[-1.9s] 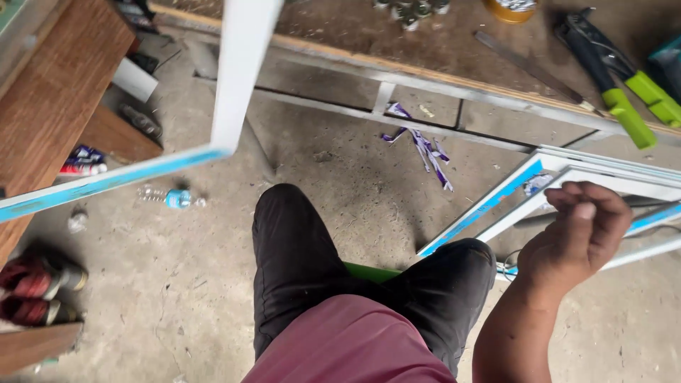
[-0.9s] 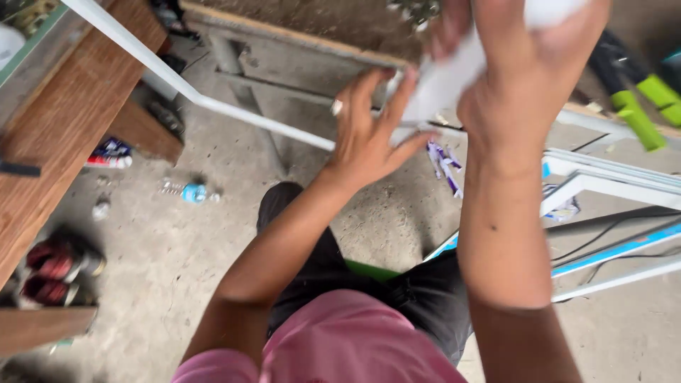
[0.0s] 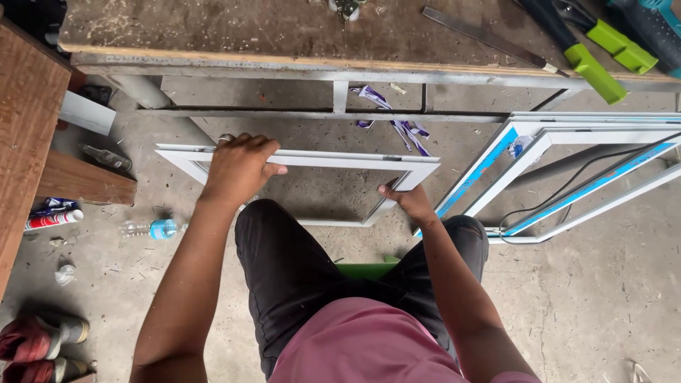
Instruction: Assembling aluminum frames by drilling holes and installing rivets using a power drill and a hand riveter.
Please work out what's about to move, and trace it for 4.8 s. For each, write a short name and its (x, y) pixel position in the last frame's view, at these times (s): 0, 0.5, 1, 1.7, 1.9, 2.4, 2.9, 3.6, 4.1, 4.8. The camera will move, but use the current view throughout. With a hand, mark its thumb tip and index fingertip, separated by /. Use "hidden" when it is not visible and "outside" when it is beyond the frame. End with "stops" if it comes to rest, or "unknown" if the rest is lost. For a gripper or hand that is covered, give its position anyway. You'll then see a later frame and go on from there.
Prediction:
aluminum frame with blue film: (300, 186) (305, 190) (299, 199) (292, 198) (288, 201) (291, 200) (290, 202) (294, 197) (287, 201) (289, 201)
flat metal file: (492, 40) (492, 40) (466, 94) (431, 168) (415, 175) hidden hidden hidden (410, 175) (424, 173)
left hand: (279, 170)/(273, 155) (323, 190)/(315, 164) (371, 203)/(358, 198) (369, 195)/(356, 193) (370, 200)/(355, 199) (373, 207)/(356, 204) (372, 205)/(353, 202) stops
right hand: (375, 189)/(383, 185) (498, 126)/(488, 118) unknown

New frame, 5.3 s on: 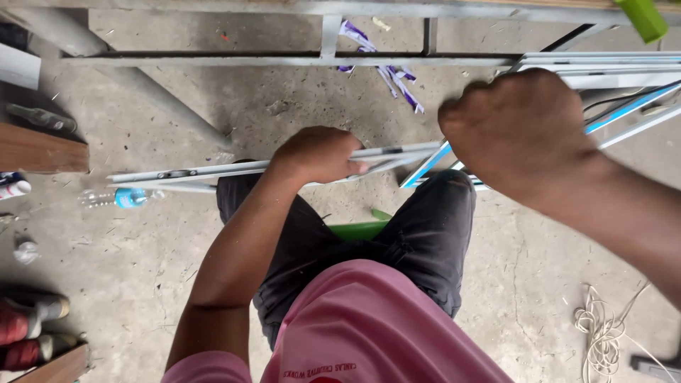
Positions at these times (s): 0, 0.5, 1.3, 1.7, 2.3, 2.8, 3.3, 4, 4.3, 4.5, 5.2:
aluminum frame with blue film: (272, 170) (295, 166) (321, 143) (327, 157) (344, 155) (343, 154) (345, 152) (346, 151) (347, 143) (343, 135) (341, 128)
flat metal file: (500, 111) (572, 93) (430, 222) (429, 236) (440, 236) (438, 237) (433, 231) (439, 237) (478, 195) (452, 170) (459, 148)
left hand: (364, 169)/(344, 169) (361, 179)/(377, 164) (379, 191)/(381, 175) (390, 211)/(395, 196) (402, 218)/(407, 210) (401, 220)/(410, 207) (398, 223)/(405, 212) (399, 219)/(406, 206) (404, 203)/(408, 191) (403, 182)/(405, 173) (431, 220)/(418, 202)
right hand: (489, 121)/(479, 130) (605, 129)/(606, 125) (434, 241)/(428, 216) (426, 243)/(421, 222) (437, 242)/(430, 224) (439, 244)/(433, 229) (434, 240)/(428, 221) (445, 248)/(435, 231) (468, 223)/(482, 203) (449, 189)/(460, 175) (464, 173)/(477, 163)

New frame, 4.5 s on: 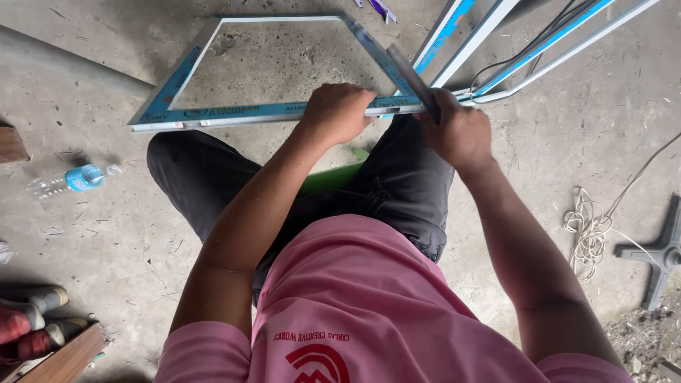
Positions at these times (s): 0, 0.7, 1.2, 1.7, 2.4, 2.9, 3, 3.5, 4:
aluminum frame with blue film: (285, 70) (283, 60) (280, 56) (286, 58) (282, 50) (290, 83) stops
flat metal file: (424, 94) (429, 63) (424, 57) (428, 61) (428, 53) (420, 114) (419, 121) (421, 176) (409, 168)
left hand: (366, 119)/(369, 106) (408, 154)/(393, 135) (434, 111)/(429, 100) (463, 171)/(458, 155) (438, 227)/(437, 207) (399, 176)/(400, 171) (380, 140)/(382, 117) (372, 155)/(363, 137) (370, 156)/(363, 137)
right hand: (423, 118)/(434, 99) (437, 95)/(452, 80) (438, 88)/(449, 80) (438, 88)/(449, 75) (438, 83)/(453, 73) (424, 136)/(436, 124) (425, 146)/(436, 133) (427, 197)/(419, 174) (414, 183)/(407, 165)

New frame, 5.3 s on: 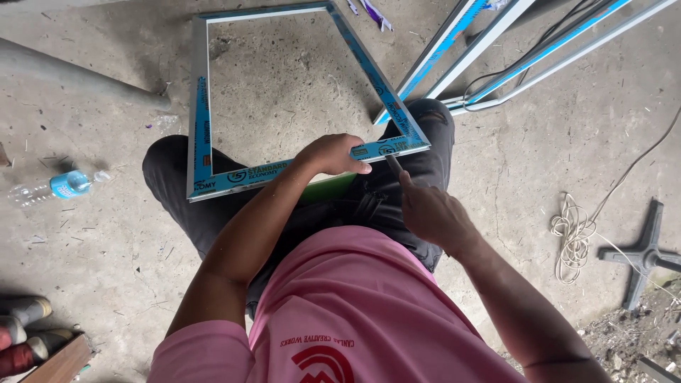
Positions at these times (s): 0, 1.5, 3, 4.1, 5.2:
aluminum frame with blue film: (287, 94) (275, 89) (275, 94) (260, 83) (263, 83)
flat metal file: (402, 177) (392, 175) (389, 185) (393, 152) (392, 148)
left hand: (369, 172)/(363, 151) (351, 173)/(347, 155) (346, 174)/(356, 153) (324, 157)/(338, 137) (328, 158)/(339, 136)
right hand: (404, 195)/(396, 176) (400, 188)/(393, 166) (394, 200)/(390, 178) (419, 168)/(391, 147) (416, 161)/(391, 143)

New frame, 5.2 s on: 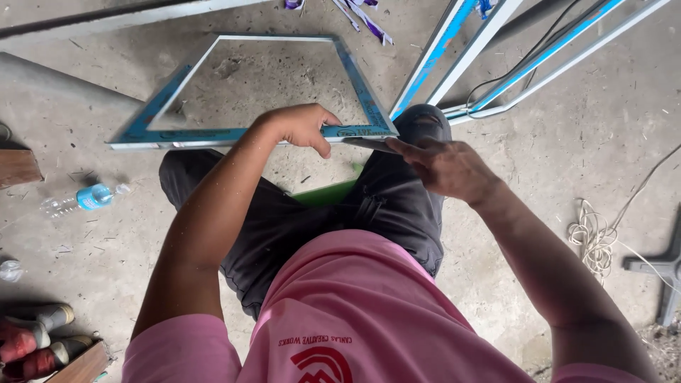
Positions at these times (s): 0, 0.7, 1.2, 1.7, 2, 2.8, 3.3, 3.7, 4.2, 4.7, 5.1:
aluminum frame with blue film: (266, 90) (277, 105) stops
flat metal file: (387, 147) (392, 186) (385, 177) (379, 183) (378, 181) (376, 185) (380, 183) stops
left hand: (328, 160)/(339, 139) (349, 171)/(358, 152) (350, 174)/(361, 152) (350, 178)/(363, 164) (347, 180)/(358, 168) (345, 180)/(358, 166) (348, 180)/(356, 165) (346, 181)/(356, 168) (348, 175)/(358, 157) (347, 175)/(360, 155) (346, 177)/(357, 161)
right hand: (411, 159)/(385, 142) (404, 211)/(394, 187) (394, 203)/(385, 173) (387, 213)/(379, 177) (388, 216)/(381, 178) (388, 218)/(384, 183) (389, 213)/(386, 180) (385, 211)/(383, 176) (382, 213)/(381, 183) (384, 215)/(383, 182) (385, 206)/(382, 173)

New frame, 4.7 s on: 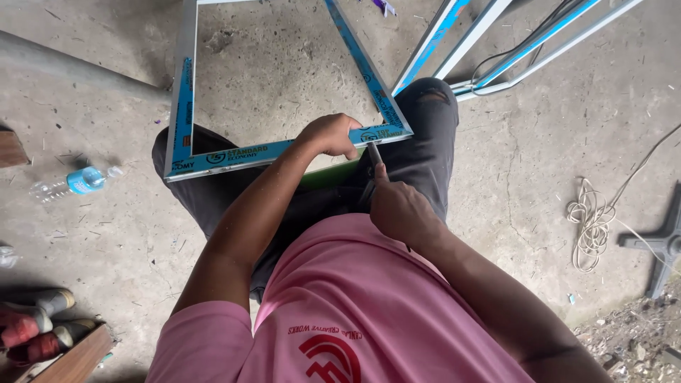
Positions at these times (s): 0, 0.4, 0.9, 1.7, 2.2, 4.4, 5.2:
aluminum frame with blue film: (275, 77) (275, 80) (276, 79) (256, 65) (262, 62) (170, 104) (242, 121)
flat metal file: (378, 165) (382, 162) (382, 165) (421, 192) (415, 165) hidden hidden
left hand: (349, 158)/(362, 136) (348, 160)/(359, 143) (346, 161)/(354, 149) (337, 116)/(342, 102) (347, 107)/(355, 96) (290, 101)/(282, 97) (297, 132)/(310, 56)
right hand: (389, 199)/(387, 165) (390, 190)/(386, 155) (395, 200)/(389, 159) (432, 195)/(407, 185) (417, 166)/(397, 154) unknown

